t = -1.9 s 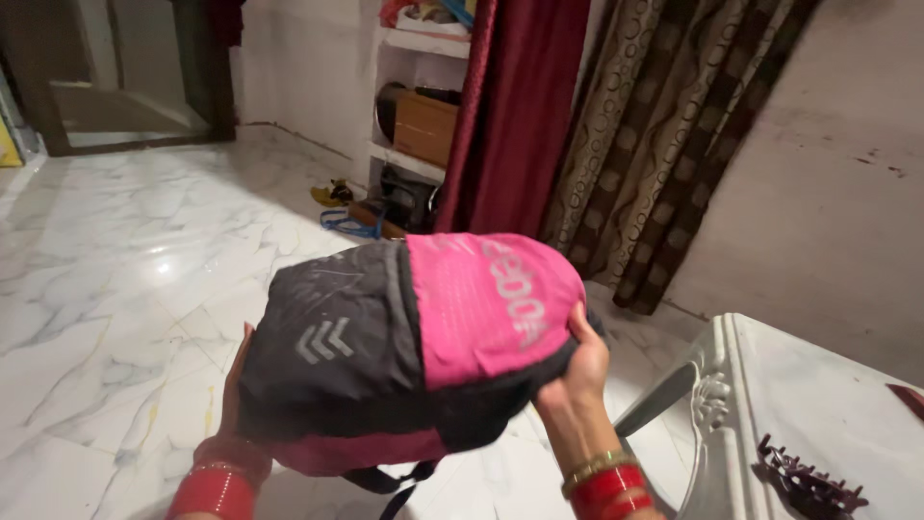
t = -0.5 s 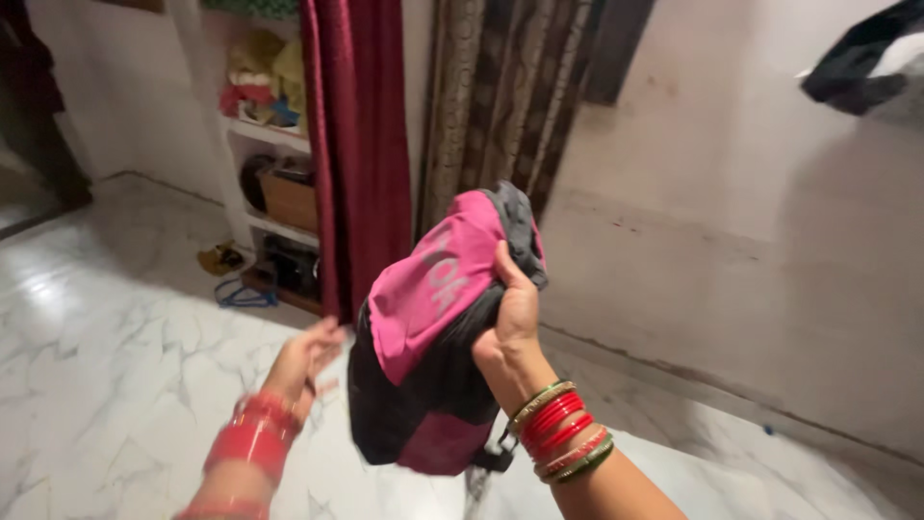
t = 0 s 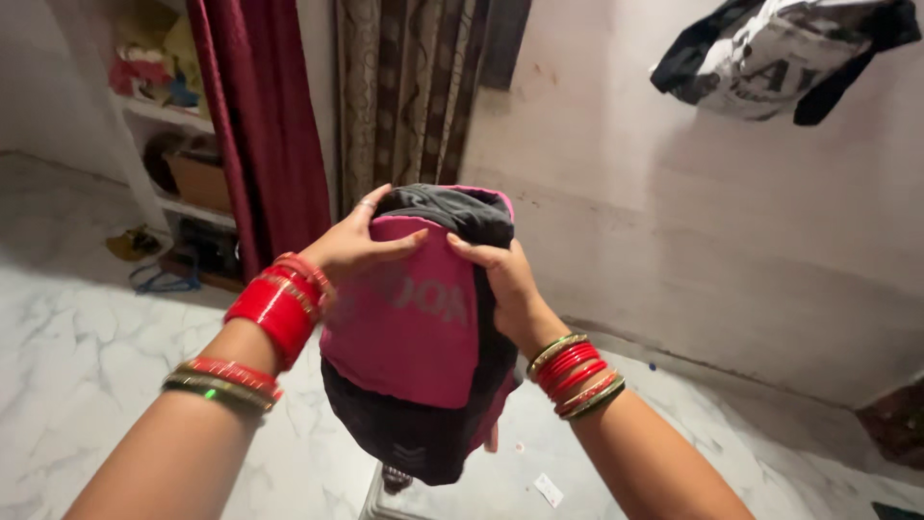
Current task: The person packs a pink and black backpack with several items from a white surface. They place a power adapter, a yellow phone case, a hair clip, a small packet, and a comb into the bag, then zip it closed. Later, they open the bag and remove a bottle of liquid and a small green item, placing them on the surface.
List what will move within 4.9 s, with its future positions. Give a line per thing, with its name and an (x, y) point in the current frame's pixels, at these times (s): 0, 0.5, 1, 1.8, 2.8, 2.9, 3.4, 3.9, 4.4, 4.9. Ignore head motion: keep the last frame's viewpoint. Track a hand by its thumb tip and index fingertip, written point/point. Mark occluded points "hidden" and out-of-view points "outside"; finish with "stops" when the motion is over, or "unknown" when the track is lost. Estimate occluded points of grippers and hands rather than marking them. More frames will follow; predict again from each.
pink and black backpack: (419, 332) (473, 412) (535, 452) (690, 436) (697, 445) (684, 443) (622, 416) (604, 396) (598, 396) (603, 383)
brown comb: (492, 436) (492, 436) (492, 436) (492, 436) (492, 436) (492, 436) (492, 436) (498, 406) (504, 374) (517, 382)
left hand: (416, 243)/(388, 189) (502, 362)/(504, 255) (575, 399)/(543, 347) (722, 372)/(710, 351) (704, 388)/(684, 364) (684, 389)/(662, 368) (616, 371)/(590, 360) (569, 348)/(533, 322) (514, 384)/(495, 379) (490, 413)/(482, 403)
right hand: (454, 242)/(448, 228) (531, 328)/(520, 298) (601, 371)/(586, 337) (719, 431)/(723, 354) (721, 401)/(721, 400) (703, 396)/(699, 391) (636, 379)/(635, 357) (597, 439)/(597, 385) (589, 416)/(595, 378) (536, 420)/(530, 394)

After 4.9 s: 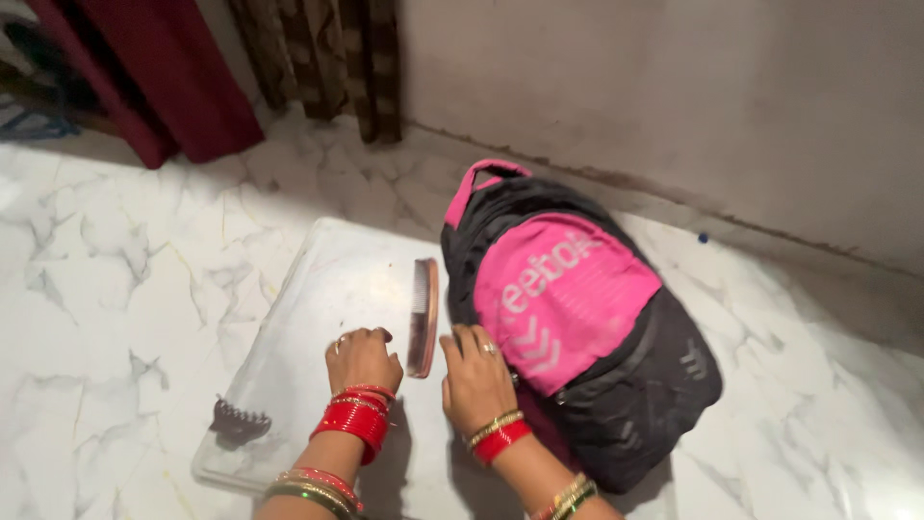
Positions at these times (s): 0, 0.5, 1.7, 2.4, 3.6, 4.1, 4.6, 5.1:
brown comb: (423, 318) (417, 305) (51, 436) (134, 508) hidden hidden hidden hidden
small white packet: (497, 450) (497, 450) (497, 450) hidden hidden hidden hidden (639, 478)
left hand: (389, 357)/(382, 339) (291, 431)/(281, 364) (107, 445)/(89, 443) outside (306, 372)/(282, 334) (382, 385)/(356, 329) (385, 378)/(357, 323) (397, 354)/(373, 313)
right hand: (450, 376)/(443, 337) (393, 368)/(413, 336) (92, 504)/(112, 445) outside (393, 385)/(395, 364) (497, 388)/(498, 376) (501, 400)/(504, 371) (631, 454)/(623, 429)

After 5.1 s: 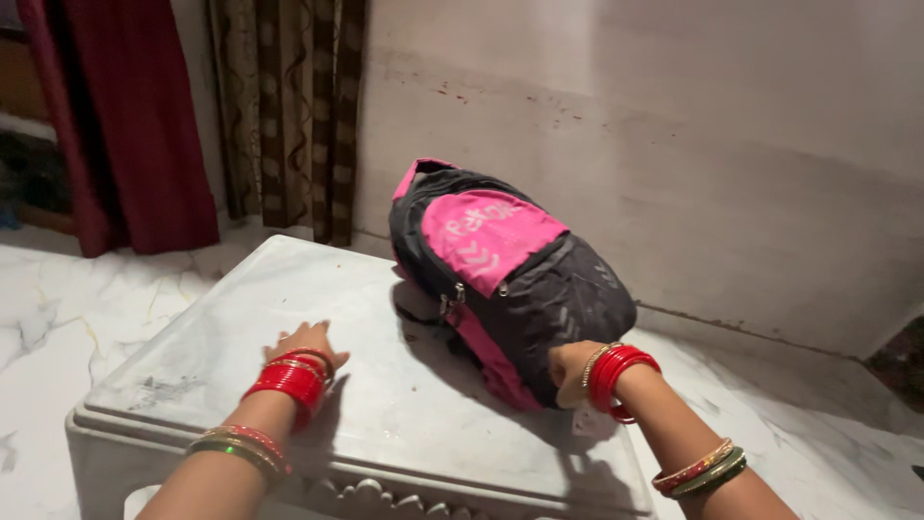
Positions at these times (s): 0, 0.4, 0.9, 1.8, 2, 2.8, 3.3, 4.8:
pink and black backpack: (510, 282) (510, 282) (510, 282) (483, 294) (487, 298) (483, 319) (472, 305) (468, 302)
left hand: (347, 356)/(325, 322) (445, 287)/(433, 218) (420, 286)/(398, 236) (369, 283)/(354, 237) (405, 256)/(374, 198) (373, 324)/(406, 299) (429, 308)/(424, 287) (495, 365)/(497, 307)
right hand: (578, 400)/(569, 387) (696, 418)/(697, 412) (512, 302)/(531, 258) (459, 323)/(460, 316) (497, 339)/(500, 333) (504, 287)/(514, 268) (510, 266)/(535, 251) (508, 351)/(506, 334)

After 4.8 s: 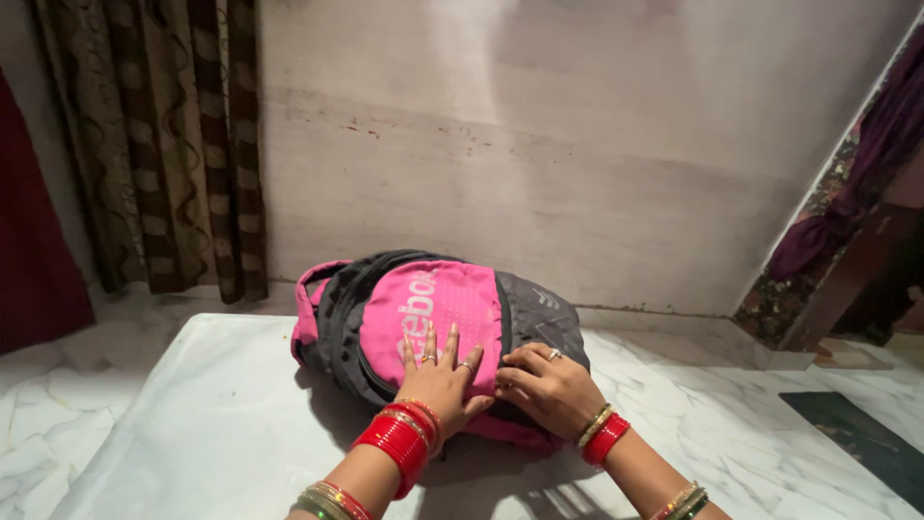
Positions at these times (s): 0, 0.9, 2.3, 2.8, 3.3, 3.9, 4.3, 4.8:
left hand: (490, 405)/(477, 346) (487, 414)/(478, 352) (489, 410)/(467, 357) (500, 317)/(468, 317) (491, 322)/(479, 327) (490, 318)/(470, 319) (490, 314)/(473, 323) (488, 318)/(472, 327)
right hand: (506, 391)/(502, 376) (503, 376)/(500, 367) (506, 298)/(516, 292) (506, 293)/(512, 286) (494, 285)/(501, 278) (497, 294)/(502, 285) (493, 288)/(496, 280) (488, 298)/(488, 292)

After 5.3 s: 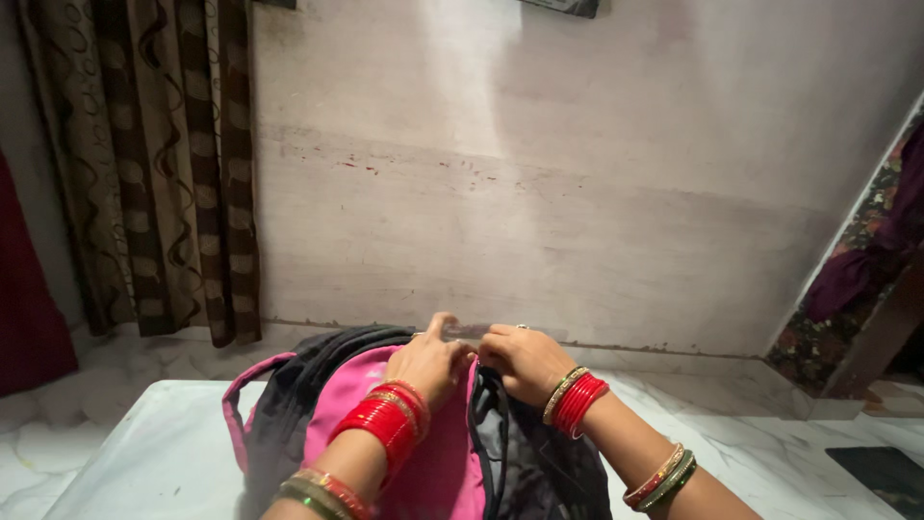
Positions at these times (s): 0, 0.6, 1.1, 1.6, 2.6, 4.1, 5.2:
pink and black backpack: (426, 426) (426, 426) (429, 419) (420, 424) (431, 415) (443, 431) (485, 418)
clear bottle with blue cap: hidden hidden hidden hidden (528, 414) (502, 376) (168, 392)
left hand: (470, 356)/(463, 351) (488, 362)/(474, 358) (499, 393)/(490, 386) (472, 395)/(458, 399) (474, 402)/(485, 375) (487, 340)/(478, 326) (177, 387)/(161, 369)
right hand: (494, 364)/(487, 358) (522, 384)/(515, 374) (517, 370)/(512, 360) (484, 344)/(469, 335) (539, 391)/(532, 378) (503, 406)/(510, 352) (306, 471)/(349, 401)

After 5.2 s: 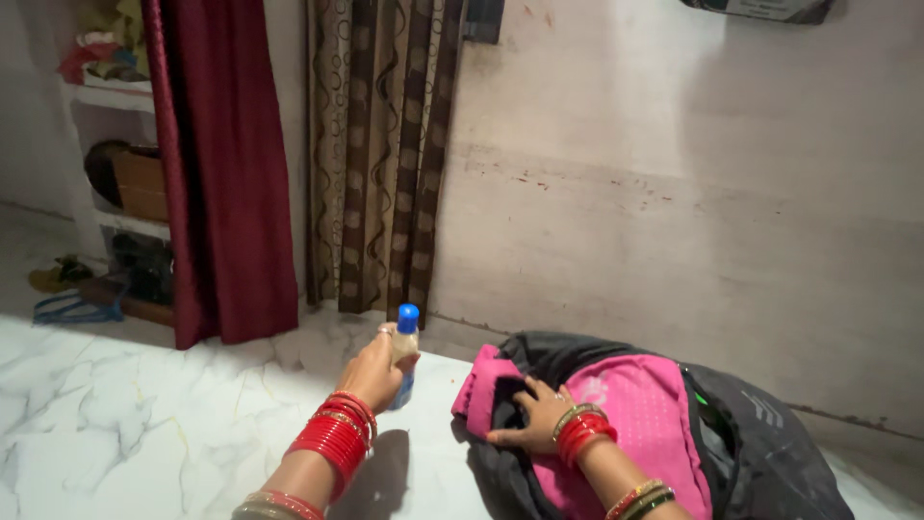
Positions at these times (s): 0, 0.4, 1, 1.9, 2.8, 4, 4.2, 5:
pink and black backpack: (650, 433) (642, 423) (642, 415) (638, 446) (620, 427) (615, 428) (614, 433) (661, 465)
clear bottle with blue cap: (403, 357) (388, 369) (388, 348) (407, 341) stops
small bottle with green cap: (700, 400) (700, 400) (700, 400) (700, 400) (700, 400) (693, 393) (692, 392) (550, 387)
left hand: (407, 355)/(394, 340) (393, 365)/(391, 329) (385, 377)/(382, 345) (527, 355)/(524, 332) (704, 445)/(688, 433) (685, 405)/(675, 395) (679, 403)/(673, 388) (535, 351)/(524, 359)
right hand: (490, 442)/(517, 394) (502, 453)/(524, 424) (497, 454)/(519, 440) (593, 427)/(588, 381) (744, 430)/(751, 413) (718, 404)/(720, 390) (707, 404)/(718, 397) (549, 381)/(541, 351)

